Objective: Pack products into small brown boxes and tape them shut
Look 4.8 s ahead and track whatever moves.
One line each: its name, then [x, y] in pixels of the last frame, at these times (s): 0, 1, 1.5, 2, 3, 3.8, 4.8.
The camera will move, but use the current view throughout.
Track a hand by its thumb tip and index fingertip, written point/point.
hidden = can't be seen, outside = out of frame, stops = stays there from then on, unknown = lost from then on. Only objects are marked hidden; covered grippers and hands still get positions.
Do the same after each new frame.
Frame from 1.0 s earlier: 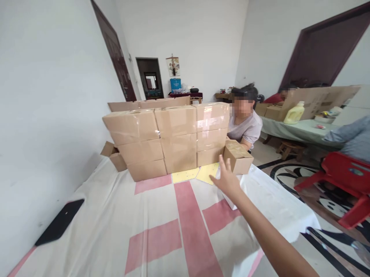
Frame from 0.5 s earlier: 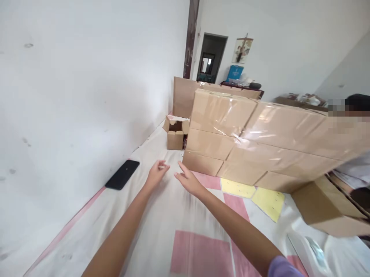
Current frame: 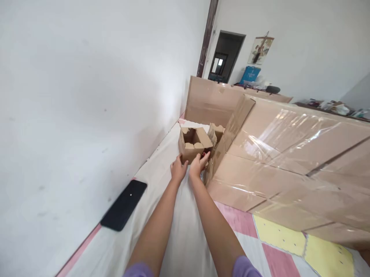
small brown cardboard box: [193, 146] [255, 227] outside outside outside outside outside

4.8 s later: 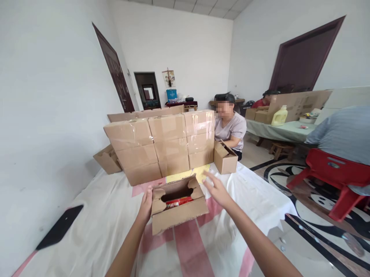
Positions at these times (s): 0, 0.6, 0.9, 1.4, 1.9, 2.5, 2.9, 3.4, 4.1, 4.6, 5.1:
left hand: [152, 185]/[160, 187] [158, 194]/[159, 195] [165, 205]/[164, 192] [163, 210]/[166, 195] [175, 201]/[175, 187] [231, 212]/[222, 188] [231, 201]/[215, 181] [229, 201]/[215, 182] [229, 202]/[218, 184] stops
right hand: [203, 178]/[201, 170] [202, 210]/[192, 181] [193, 185]/[194, 168] [195, 188]/[191, 181] [226, 189]/[223, 187] [221, 187]/[221, 184] [220, 188]/[221, 187] [228, 187]/[228, 187] [220, 190]/[223, 193] [220, 188]/[224, 191] [221, 188]/[223, 188]

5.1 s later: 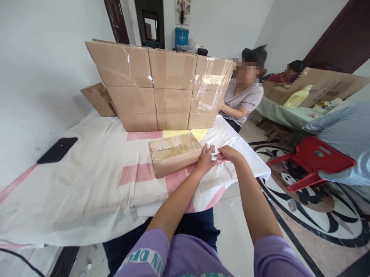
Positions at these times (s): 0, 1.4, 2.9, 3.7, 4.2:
left hand: [219, 162]/[214, 146] [214, 162]/[214, 148] [218, 163]/[221, 158] [243, 147]/[254, 123] [213, 148]/[215, 141]
right hand: [216, 149]/[218, 150] [218, 157]/[222, 157] stops

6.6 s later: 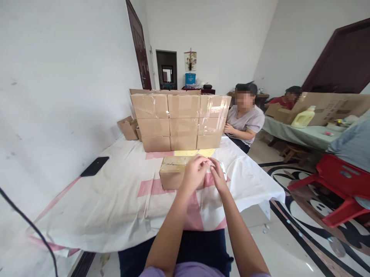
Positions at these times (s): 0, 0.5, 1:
left hand: [210, 163]/[212, 165] [169, 159]/[169, 162] [166, 162]/[166, 164]
right hand: [211, 167]/[210, 159] [202, 164]/[196, 162] [202, 163]/[196, 162]

